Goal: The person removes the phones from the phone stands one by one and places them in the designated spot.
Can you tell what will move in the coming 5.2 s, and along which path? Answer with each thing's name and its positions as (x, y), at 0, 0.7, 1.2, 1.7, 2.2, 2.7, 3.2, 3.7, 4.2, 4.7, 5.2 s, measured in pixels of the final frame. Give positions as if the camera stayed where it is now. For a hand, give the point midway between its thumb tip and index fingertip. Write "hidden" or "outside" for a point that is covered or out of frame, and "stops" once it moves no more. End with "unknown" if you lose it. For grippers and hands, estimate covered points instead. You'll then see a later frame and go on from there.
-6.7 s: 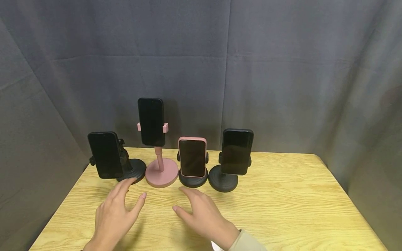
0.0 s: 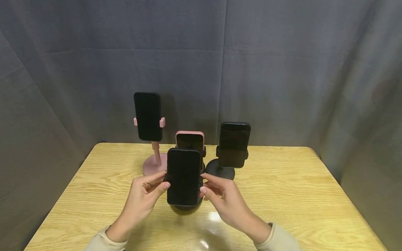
black smartphone: (183, 176) (184, 176) (188, 181) (190, 175) (190, 171) (190, 171) (189, 171) (190, 172) (189, 172) (189, 172) (181, 172)
black phone stand with ridged round base: (185, 207) (185, 207) (191, 211) (190, 202) (191, 198) (191, 198) (190, 197) (191, 198) (191, 199) (190, 198) hidden
left hand: (172, 174) (172, 174) (177, 177) (178, 174) stops
right hand: (201, 179) (201, 179) (205, 182) (207, 176) (206, 172) (206, 172) (205, 172) (206, 167) (205, 157) (191, 154) (170, 160)

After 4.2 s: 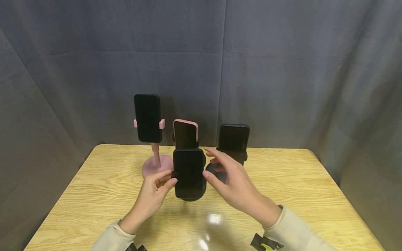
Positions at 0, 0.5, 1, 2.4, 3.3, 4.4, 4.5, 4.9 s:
black smartphone: (189, 174) (189, 174) (181, 174) (188, 175) stops
right hand: (204, 159) (190, 156) (169, 161) (170, 157) (174, 157) stops

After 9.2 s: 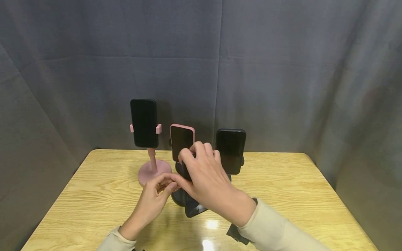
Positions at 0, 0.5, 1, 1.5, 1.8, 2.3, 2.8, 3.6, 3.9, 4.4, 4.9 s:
black smartphone: (197, 189) (209, 193) (222, 194) (236, 195) (245, 197) (262, 202) (279, 209) (293, 217) (295, 219) (298, 222) (300, 223)
black phone stand with ridged round base: (178, 191) (184, 187) (186, 186) (184, 188) (181, 189) (168, 189) (155, 187) (128, 176) (121, 171) (114, 165) (112, 160)
left hand: (180, 178) (181, 177) (180, 174) (175, 174) (169, 175) (154, 176) (137, 174) (106, 167) (98, 163) (93, 155) (97, 151)
right hand: (180, 170) (192, 171) (204, 173) (219, 174) (227, 175) (243, 180) (260, 186) (271, 193) (274, 194) (276, 196) (278, 198)

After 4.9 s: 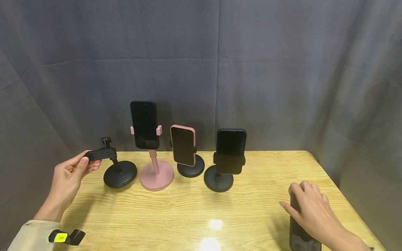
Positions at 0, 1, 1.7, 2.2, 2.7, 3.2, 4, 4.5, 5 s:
black smartphone: (303, 222) (314, 227) (313, 226) (311, 226) (311, 225) (313, 226) stops
left hand: (98, 153) (103, 153) (103, 155) (103, 156) (102, 155) (102, 156) (102, 154) (102, 157) (103, 164)
right hand: (280, 197) (287, 202) (286, 201) (283, 201) (282, 203) (284, 206) (283, 204) (282, 203) (283, 195)

